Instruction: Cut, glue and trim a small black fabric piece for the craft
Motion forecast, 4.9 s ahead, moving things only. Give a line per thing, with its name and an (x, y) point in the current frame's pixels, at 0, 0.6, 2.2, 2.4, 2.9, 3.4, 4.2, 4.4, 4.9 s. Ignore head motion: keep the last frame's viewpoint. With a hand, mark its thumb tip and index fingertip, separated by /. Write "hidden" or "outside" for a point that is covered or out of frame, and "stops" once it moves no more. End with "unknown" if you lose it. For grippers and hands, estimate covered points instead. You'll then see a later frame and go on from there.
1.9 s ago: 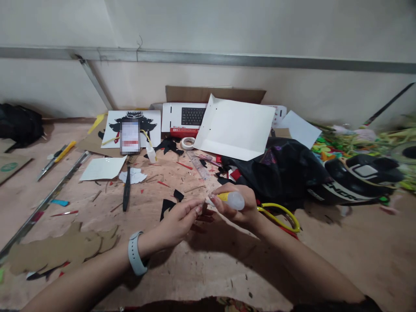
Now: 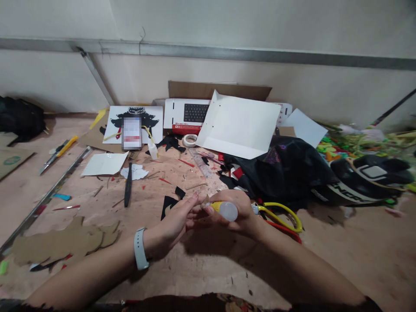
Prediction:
clear glue bottle with yellow label: (223, 210) (226, 191) (255, 210) (257, 209) (224, 199) (223, 212) (224, 196) (231, 198) (221, 196)
left hand: (201, 193)/(209, 203) (203, 195)/(208, 196) (207, 200)/(205, 208) (207, 199)/(204, 206) (205, 196)/(203, 202) (205, 199)/(204, 205) (204, 195)/(202, 200) (204, 196)/(200, 200) (206, 196)/(203, 202)
right hand: (208, 211)/(205, 207) (212, 189)/(218, 197) (216, 201)/(217, 199) (221, 197)/(218, 198) (210, 196)/(212, 200) (207, 208)/(206, 206) (220, 192)/(220, 196) (220, 195)/(220, 196) (217, 196)/(217, 198)

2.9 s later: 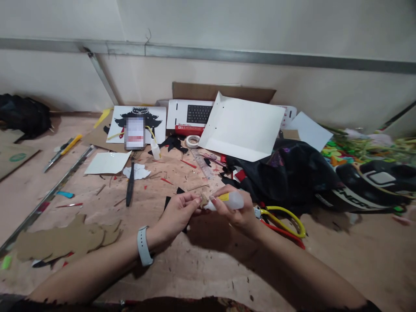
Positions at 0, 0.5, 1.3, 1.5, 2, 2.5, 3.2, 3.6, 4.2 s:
clear glue bottle with yellow label: (227, 201) (226, 214) (227, 199) (234, 200) (224, 198) (229, 201) (225, 206) (225, 206) (227, 210)
right hand: (212, 198)/(214, 202) (210, 210)/(209, 208) (223, 195)/(223, 198) (223, 197)/(223, 198) (220, 198)/(220, 200) (213, 200)/(212, 201) (211, 204)/(211, 204) (213, 204)/(213, 204) (210, 208)/(208, 206)

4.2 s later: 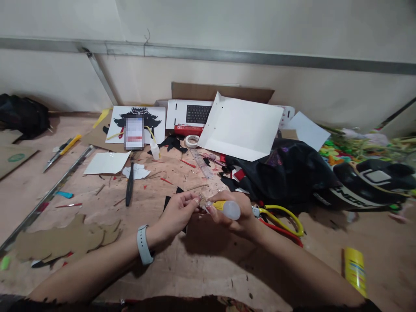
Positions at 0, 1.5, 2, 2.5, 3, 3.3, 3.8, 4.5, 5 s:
clear glue bottle with yellow label: (226, 209) (222, 206) (224, 205) (226, 208) (222, 210) (228, 181) (209, 175) (202, 188) (206, 190)
small brown cardboard cutout: (203, 203) (202, 202) (199, 198) (200, 198) (201, 199) (195, 188) (182, 186) (181, 193) (181, 192)
left hand: (207, 199)/(204, 205) (205, 199)/(203, 206) (205, 195)/(200, 201) (204, 194)/(199, 200) (203, 195)/(199, 202) (198, 184)/(196, 190) (184, 181)/(186, 187) (182, 192)/(188, 196) (179, 190)/(185, 195)
right hand: (209, 207)/(207, 205) (207, 204)/(206, 202) (208, 204)/(209, 201) (208, 206)/(207, 206) (207, 211)/(205, 209) (218, 182)/(217, 175) (210, 175)/(205, 167) (199, 184)/(196, 184) (200, 186)/(198, 187)

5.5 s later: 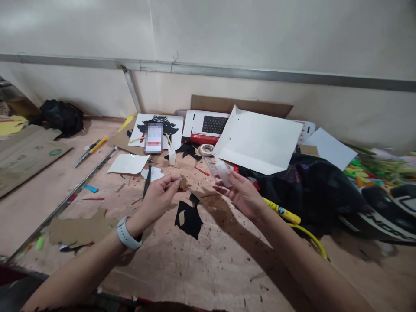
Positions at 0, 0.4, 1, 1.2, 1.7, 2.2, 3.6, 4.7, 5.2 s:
clear glue bottle with yellow label: (223, 172) (213, 178) (207, 170) stops
small brown cardboard cutout: (183, 182) (195, 192) (195, 201) (196, 201) (197, 198) (198, 199) (209, 192) (205, 194) (203, 196)
black fabric piece: (188, 219) (188, 219) (188, 219) (188, 219) (188, 219) (188, 219) (188, 219) (187, 210) (192, 206)
left hand: (184, 180)/(187, 184) (193, 191)/(195, 197) (198, 195)/(195, 202) (200, 196)/(195, 202) (197, 194)/(200, 194) (198, 194)/(201, 198) (181, 201)/(179, 196) (185, 197)/(184, 198) (190, 193)/(187, 187)
right hand: (226, 174)/(220, 171) (217, 180)/(210, 176) (203, 175)/(203, 172) (202, 177)/(203, 170) (215, 192)/(211, 192) (201, 209)/(198, 207) (214, 199)/(214, 201) (210, 201)/(210, 203) (207, 200)/(206, 202)

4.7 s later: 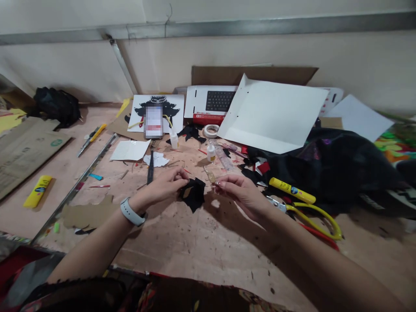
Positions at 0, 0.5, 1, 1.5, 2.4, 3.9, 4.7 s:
small brown cardboard cutout: (211, 177) (210, 179) (220, 165) (227, 162) (218, 169) (218, 173) (216, 174)
black fabric piece: (192, 194) (198, 189) (217, 186) (219, 179) (198, 173) (200, 191) (197, 199)
left hand: (190, 181)/(189, 182) (195, 176)/(192, 171) (202, 205)/(223, 197) (200, 185)/(196, 163) (196, 172)/(197, 168) (188, 181)/(195, 173) (183, 205)/(181, 202)
right hand: (217, 184)/(217, 186) (214, 183)/(213, 185) (225, 173)/(225, 173) (233, 170)/(233, 170) (222, 176)/(220, 176) (222, 180)/(222, 183) (219, 180)/(218, 183)

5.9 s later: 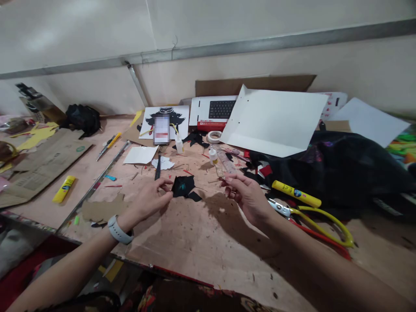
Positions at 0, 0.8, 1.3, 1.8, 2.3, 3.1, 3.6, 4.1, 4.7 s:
clear glue bottle with yellow label: (213, 157) (213, 157) (213, 157) (213, 157) (213, 157) (213, 157) (214, 157) (221, 157) (217, 169)
small brown cardboard cutout: (220, 173) (212, 179) (203, 177) (200, 178) (206, 165) (195, 174) (189, 170) (189, 173) (194, 179)
left hand: (173, 192)/(175, 186) (170, 186)/(173, 184) (196, 176)/(200, 180) (200, 178)/(200, 182) (193, 172)/(194, 174) (193, 174)/(193, 176) (188, 172)/(189, 173) (191, 173)/(191, 177) (195, 179)/(198, 176)
right hand: (224, 178)/(223, 179) (216, 184)/(215, 187) (207, 184)/(206, 187) (204, 185)/(203, 188) (208, 172)/(208, 175) (200, 185)/(197, 189) (210, 160)/(212, 151) (214, 156)/(215, 152) (208, 164)/(212, 166)

